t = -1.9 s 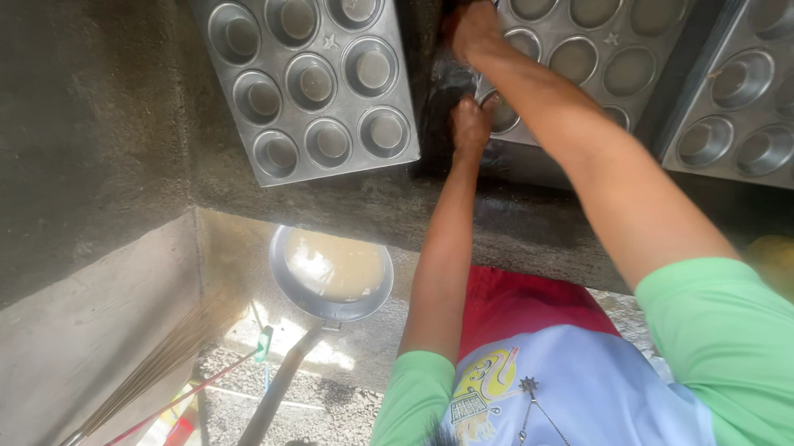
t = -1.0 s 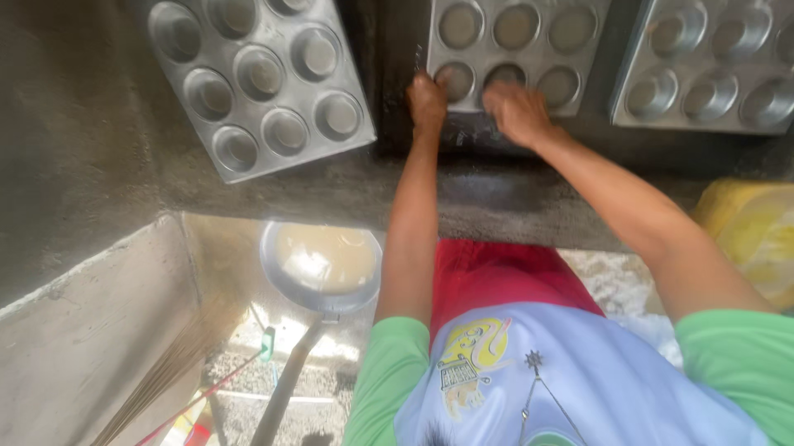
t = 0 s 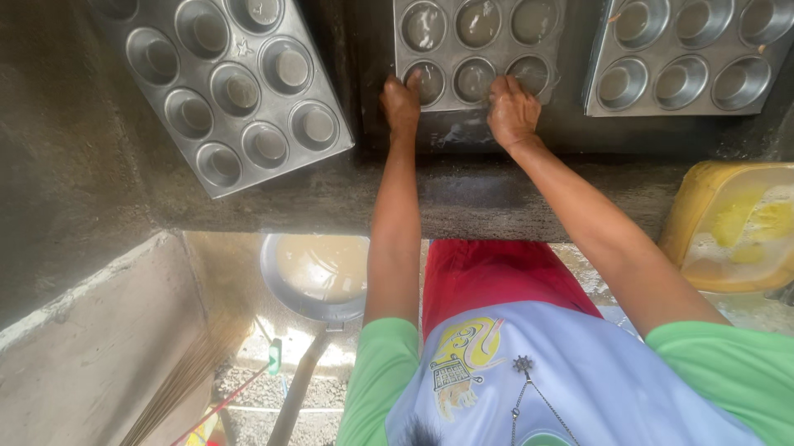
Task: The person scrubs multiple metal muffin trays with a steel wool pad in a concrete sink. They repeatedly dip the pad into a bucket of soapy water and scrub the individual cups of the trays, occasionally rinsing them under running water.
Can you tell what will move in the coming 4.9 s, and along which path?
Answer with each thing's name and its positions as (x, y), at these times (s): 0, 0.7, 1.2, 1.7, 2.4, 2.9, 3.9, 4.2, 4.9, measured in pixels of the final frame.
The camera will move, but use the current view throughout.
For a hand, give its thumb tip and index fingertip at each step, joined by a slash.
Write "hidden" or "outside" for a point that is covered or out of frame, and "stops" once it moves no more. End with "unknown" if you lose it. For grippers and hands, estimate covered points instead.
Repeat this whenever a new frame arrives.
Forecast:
metal muffin tray: (478, 32) (478, 33) (477, 31) (481, 32) (469, 3) (471, 25) (464, 32) stops
steel wool pad: (499, 92) (505, 89) (510, 78) (508, 90) (463, 21) stops
kitchen knife: hidden hidden hidden hidden hidden hidden (517, 119) (531, 126) (530, 114)
left hand: (418, 73)/(401, 82) (419, 69)/(401, 74) (417, 69)/(399, 76) (418, 71)/(401, 79) (403, 79)/(385, 74) (409, 79)/(396, 84) (417, 91)/(404, 95) stops

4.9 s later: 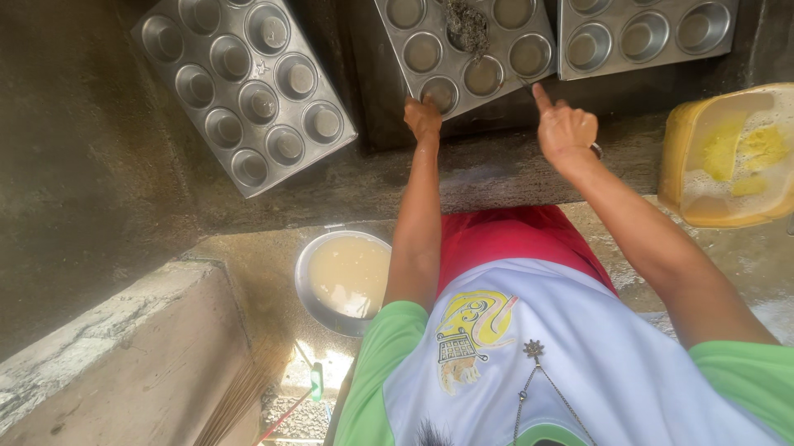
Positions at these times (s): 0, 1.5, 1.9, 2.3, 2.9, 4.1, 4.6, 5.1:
metal muffin tray: (464, 35) (471, 6) (469, 9) (470, 26) (470, 25) outside outside (376, 43)
steel wool pad: (466, 26) (466, 22) (496, 74) (507, 62) (511, 75) outside (542, 65) (490, 84)
left hand: (429, 96)/(420, 100) (410, 76)/(397, 74) (414, 75)/(400, 75) (414, 76)/(400, 75) (415, 72)/(402, 74) (412, 68)/(399, 72) (435, 65)/(431, 48) (378, 119)/(369, 103)
right hand: (554, 115)/(539, 83) (459, 46)/(449, 34) (494, 87)/(477, 74) (511, 68)/(508, 64) (501, 87)/(489, 80) outside (536, 29)/(534, 21) (469, 74)/(467, 62)

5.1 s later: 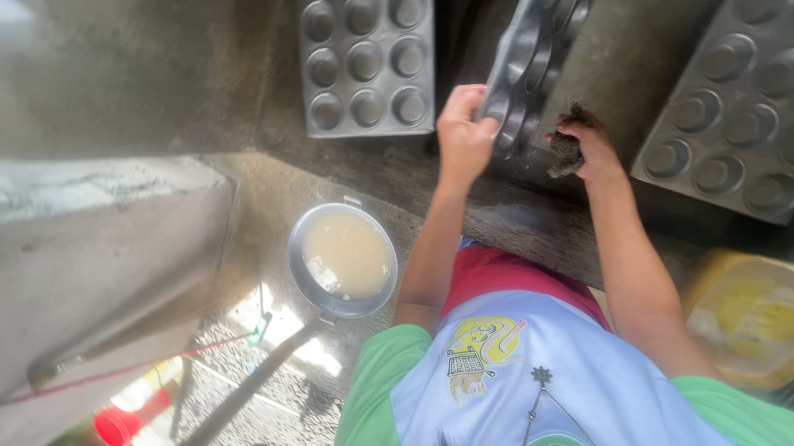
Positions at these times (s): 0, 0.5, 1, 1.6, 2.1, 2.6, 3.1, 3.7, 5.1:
metal muffin tray: (531, 59) (366, 64) (358, 48) stops
metal muffin tray with orange residue: (738, 109) (738, 109) (738, 109) (763, 136) (734, 142) (736, 147) (743, 148) (541, 77) (563, 95)
steel wool pad: (567, 144) (434, 100) (471, 99) (700, 208) (720, 226) (738, 232) outside (604, 103) (615, 80)
left hand: (486, 121)/(489, 104) (313, 117)/(297, 114) (399, 91)/(387, 72) (664, 176)/(648, 166) (651, 180)/(637, 160) (650, 184)/(640, 167) (644, 177)/(646, 161) (467, 130)/(456, 124) (500, 136)/(485, 125)
right hand: (562, 126)/(564, 115) (418, 84)/(433, 61) (464, 79)/(479, 67) (707, 194)/(727, 184) (725, 211)/(746, 203) (741, 219)/(765, 207) (777, 229)/outside (589, 111)/(606, 88) (592, 92)/(599, 79)

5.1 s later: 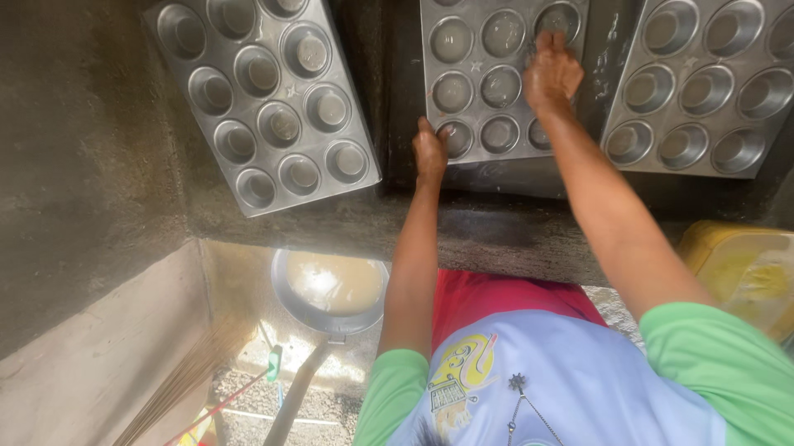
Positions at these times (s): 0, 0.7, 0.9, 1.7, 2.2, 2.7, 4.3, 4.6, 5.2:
metal muffin tray with orange residue: (501, 62) (506, 50) (511, 53) (511, 58) (511, 59) (521, 68) (502, 49) (504, 58) (552, 79)
steel wool pad: (546, 47) outside outside (513, 3) (432, 104) (435, 109) (509, 86) stops
left hand: (448, 134)/(429, 126) (450, 128)/(433, 124) (449, 130)/(433, 127) (449, 125)/(434, 124) (446, 119)/(434, 117) (447, 120)/(441, 118) (502, 124)/(487, 85) (495, 134)/(481, 93) (530, 152)/(556, 114)
right hand: (526, 65)/(529, 50) outside outside outside (434, 96)/(429, 91) (449, 110)/(443, 105) outside outside (569, 172)/(614, 140)

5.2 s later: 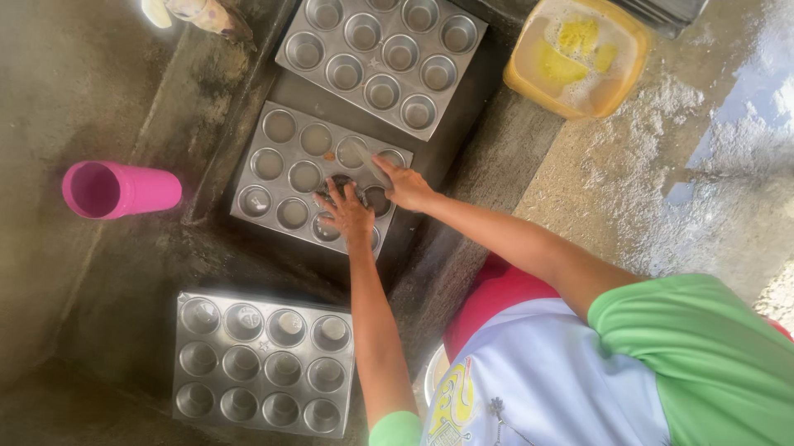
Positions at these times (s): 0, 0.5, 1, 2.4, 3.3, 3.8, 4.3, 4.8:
metal muffin tray with orange residue: (323, 180) (311, 181) (308, 193) (305, 197) (301, 196) stops
kitchen knife: (376, 167) (369, 186) (351, 211) (338, 193) (332, 185) (331, 182) (360, 183) (333, 168)
left hand: (374, 209)/(351, 182) (373, 227)/(340, 192) (366, 228)/(343, 200) (368, 235)/(336, 204) stops
right hand: (390, 194)/(378, 155) (383, 217)/(370, 181) (366, 224)/(347, 191) (360, 210)/(337, 186) (354, 193)/(326, 175) (348, 192)/(322, 171) (352, 187)/(350, 179) (347, 164)/(327, 155)

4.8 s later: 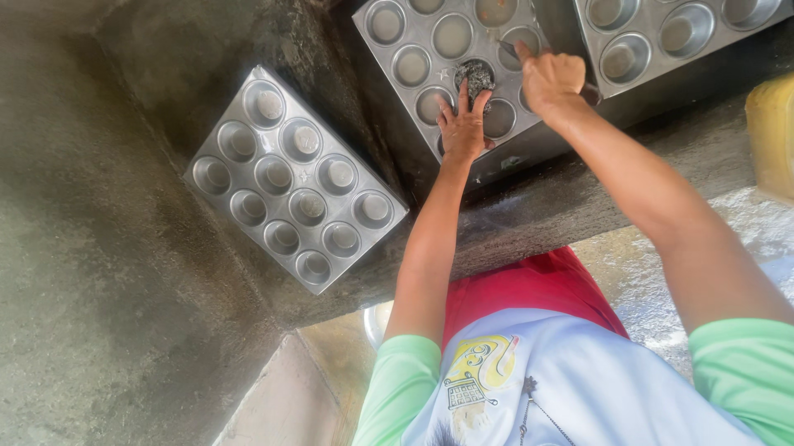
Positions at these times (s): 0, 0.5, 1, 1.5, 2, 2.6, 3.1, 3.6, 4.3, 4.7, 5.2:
metal muffin tray with orange residue: (462, 59) (463, 57) (464, 62) (461, 50) (461, 55) (461, 50) (460, 51) (463, 50) (467, 52) (465, 54) outside
steel wool pad: (474, 77) (474, 77) (474, 77) (474, 77) (474, 77) (495, 32) (527, 18) (491, 19) (478, 52) (523, 48) (558, 57)
left hand: (490, 148)/(489, 92) (492, 148)/(490, 92) (493, 148)/(490, 92) (493, 133)/(488, 77) (441, 117)/(414, 122) (430, 116)/(417, 121) (425, 114)/(414, 119) (426, 113)/(414, 119) (430, 116)/(418, 120) (432, 114)/(423, 126) (488, 59)/(478, 46)
right hand: (541, 64)/(527, 36) (540, 66)/(530, 48) (527, 73)/(515, 41) unknown

